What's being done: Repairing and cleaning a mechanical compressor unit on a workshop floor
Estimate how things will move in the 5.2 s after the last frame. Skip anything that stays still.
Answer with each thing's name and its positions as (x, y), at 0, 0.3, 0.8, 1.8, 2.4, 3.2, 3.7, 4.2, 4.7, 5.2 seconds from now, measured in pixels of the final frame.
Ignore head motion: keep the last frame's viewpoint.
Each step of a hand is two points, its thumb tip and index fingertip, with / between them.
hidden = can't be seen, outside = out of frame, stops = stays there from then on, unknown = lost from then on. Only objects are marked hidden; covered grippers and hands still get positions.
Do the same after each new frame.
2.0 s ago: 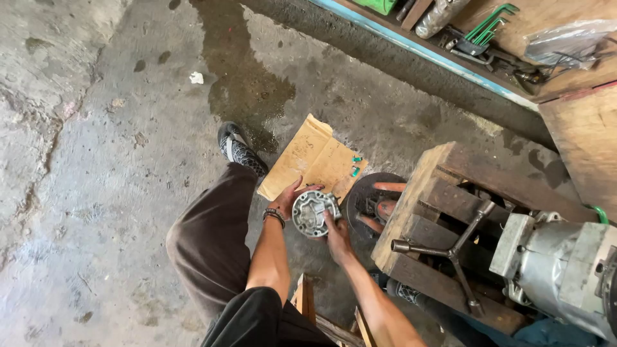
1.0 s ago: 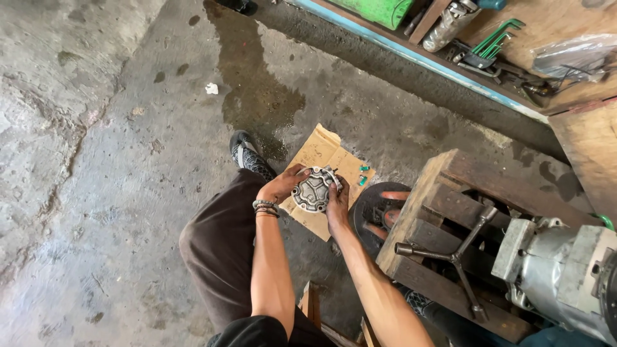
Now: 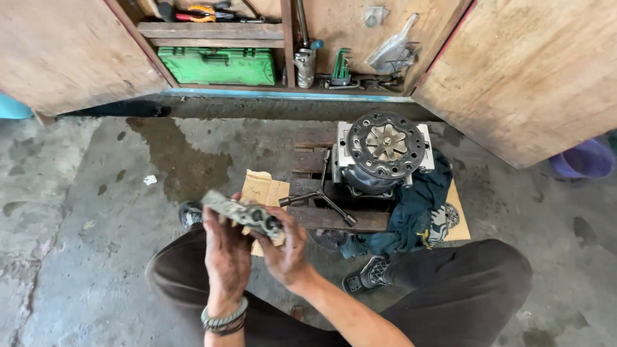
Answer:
round metal compressor head cover: (244, 215) (284, 207) (331, 229) (399, 254) (399, 261) (351, 282) (354, 280) (376, 294) (339, 291) (277, 290)
left hand: (205, 222)/(231, 194) (266, 219)/(273, 157) (303, 203)/(334, 185) (381, 267)/(396, 256) (378, 283)/(399, 251) (348, 290)/(342, 250) (349, 288)/(341, 260) (370, 315)/(355, 284) (335, 311)/(327, 286) (273, 305)/(268, 286)
right hand: (249, 230)/(266, 210) (296, 245)/(295, 238) (352, 283)/(325, 189) (391, 297)/(384, 206) (392, 300)/(383, 211) (371, 328)/(340, 241) (385, 313)/(346, 260) (389, 312)/(388, 280) (348, 303)/(347, 278) (292, 306)/(278, 283)

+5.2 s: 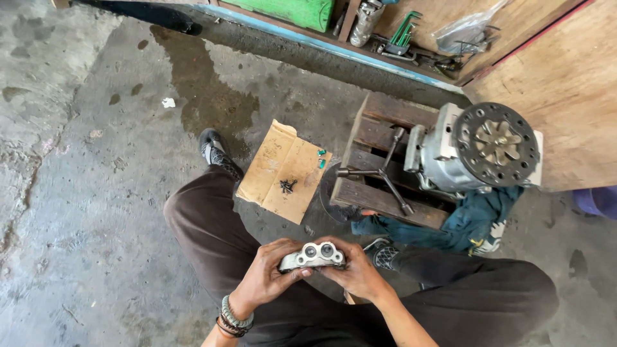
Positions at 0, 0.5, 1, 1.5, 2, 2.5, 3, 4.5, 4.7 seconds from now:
round metal compressor head cover: (313, 257) (301, 212) (301, 199) (302, 185) (299, 182) (308, 178) (312, 169) (301, 203) (297, 190)
green port cap with bolt: (322, 151) (322, 151) (322, 151) (322, 151) (322, 151) (322, 151) (322, 151) (268, 128) (260, 84)
left hand: (313, 274)/(308, 253) (287, 217)/(291, 199) (283, 199)/(290, 182) (294, 187)/(297, 174) (290, 180)/(294, 169) (287, 154)/(291, 145) (312, 164)/(323, 149) (266, 134)/(264, 131) (262, 96)/(258, 91)
right hand: (322, 275)/(313, 250) (304, 228)/(306, 218) (302, 213)/(310, 208) (297, 193)/(302, 186) (295, 193)/(300, 184) (308, 183)/(311, 180) (309, 181)/(314, 180) (331, 213)/(319, 206) (301, 198)/(311, 193)

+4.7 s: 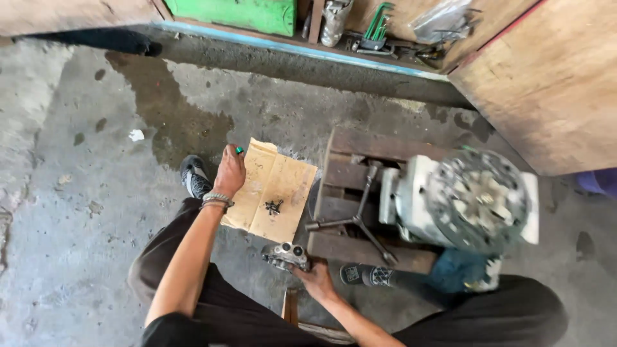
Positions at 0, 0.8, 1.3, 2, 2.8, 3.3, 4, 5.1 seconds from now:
round metal compressor head cover: (286, 257) outside outside outside outside outside outside outside
green port cap with bolt: (238, 150) (374, 214) (382, 226) (390, 246) stops
left hand: (242, 158)/(238, 152) (366, 215)/(353, 198) (366, 222)/(367, 196) (351, 223)/(378, 189) (367, 304)/(396, 253) outside outside outside
right hand: (291, 271)/(301, 258) outside outside outside outside outside outside outside

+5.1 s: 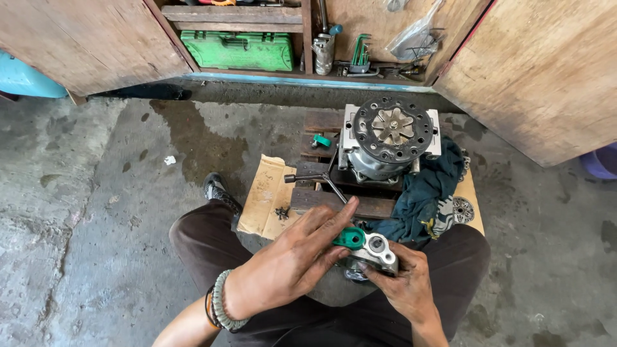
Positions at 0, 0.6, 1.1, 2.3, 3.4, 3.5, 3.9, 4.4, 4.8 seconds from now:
round metal compressor head cover: (367, 254) (372, 265) (369, 261) (366, 257) (362, 255) (360, 255) (358, 255) (338, 253) (297, 249)
green port cap with bolt: (349, 238) (351, 254) (349, 251) (347, 244) (342, 240) (341, 241) (338, 240) (332, 240) (281, 238)
left hand: (340, 253)/(358, 204) (342, 270)/(358, 238) (340, 270)/(358, 240) (317, 264)/(352, 246) (334, 260)/(346, 242) (329, 259)/(345, 241) (300, 260)/(342, 228) (332, 284)/(328, 224) (289, 265)/(282, 245)
right hand: (363, 270)/(370, 247) (362, 274)/(369, 249) (361, 273)/(369, 246) (364, 275)/(380, 248) (361, 274)/(373, 249) (361, 274)/(371, 249) (361, 273)/(370, 250) (351, 270)/(359, 249) (313, 284)/(306, 236)

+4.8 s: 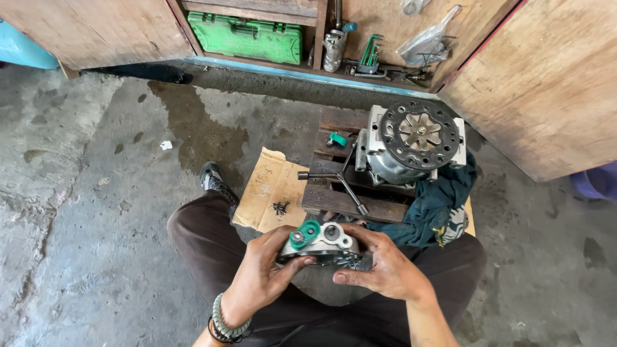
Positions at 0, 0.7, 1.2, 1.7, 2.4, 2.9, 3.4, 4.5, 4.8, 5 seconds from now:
round metal compressor head cover: (320, 246) (265, 234) (267, 236) (270, 239) (286, 240) (304, 234) (317, 235) stops
green port cap with bolt: (305, 234) (248, 230) (254, 231) (260, 234) (280, 236) (296, 235) (309, 239) stops
green port cap with bolt: (337, 140) hidden hidden hidden (320, 187) (334, 215) (345, 215) (340, 222) stops
left hand: (312, 262)/(306, 241) (264, 250)/(253, 227) (266, 252)/(257, 231) (269, 255)/(260, 232) (285, 257)/(277, 231) (297, 254)/(291, 228) (300, 256)/(299, 224) (305, 258)/(302, 227) stops
right hand: (335, 282)/(329, 233) (325, 143)/(329, 128) (330, 137)/(334, 141) (332, 142)/(334, 149) (336, 189)/(322, 169) (348, 212)/(338, 200) (362, 217)/(349, 200) (362, 216)/(347, 220) stops

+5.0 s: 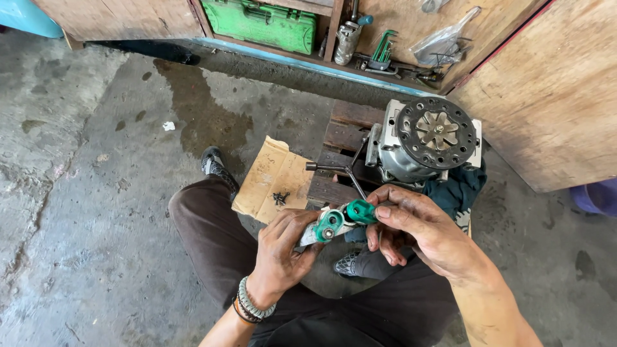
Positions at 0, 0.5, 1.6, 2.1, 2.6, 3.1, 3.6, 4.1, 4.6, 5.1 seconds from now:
round metal compressor head cover: (335, 226) (334, 223) (337, 226) (337, 224) (339, 221) (343, 220) (348, 221) (350, 220) (338, 232) (341, 227)
green port cap with bolt: (329, 226) (328, 221) (331, 224) (330, 220) (332, 215) (338, 214) (340, 214) (344, 212) (347, 229) (355, 218)
green port cap with bolt: (362, 212) (357, 211) (364, 215) (362, 212) (361, 209) (368, 207) (376, 209) (378, 209) (379, 212) (381, 215)
left hand: (322, 243)/(320, 215) (327, 241)/(321, 216) (331, 244)/(324, 219) (332, 241)/(324, 217) (333, 239)/(326, 215) (338, 238)/(331, 213) (343, 239)/(336, 214) (347, 239)/(338, 212) (349, 243)/(346, 218) (354, 241)/(348, 215)
right hand: (383, 208)/(367, 209) (370, 216)/(364, 206) (395, 229)/(378, 210) (386, 223)/(383, 206) (371, 209)/(395, 204) (377, 206)/(403, 205) (397, 206)/(427, 214) (415, 221)/(420, 189) (370, 230)/(360, 213) (361, 221)/(373, 193)

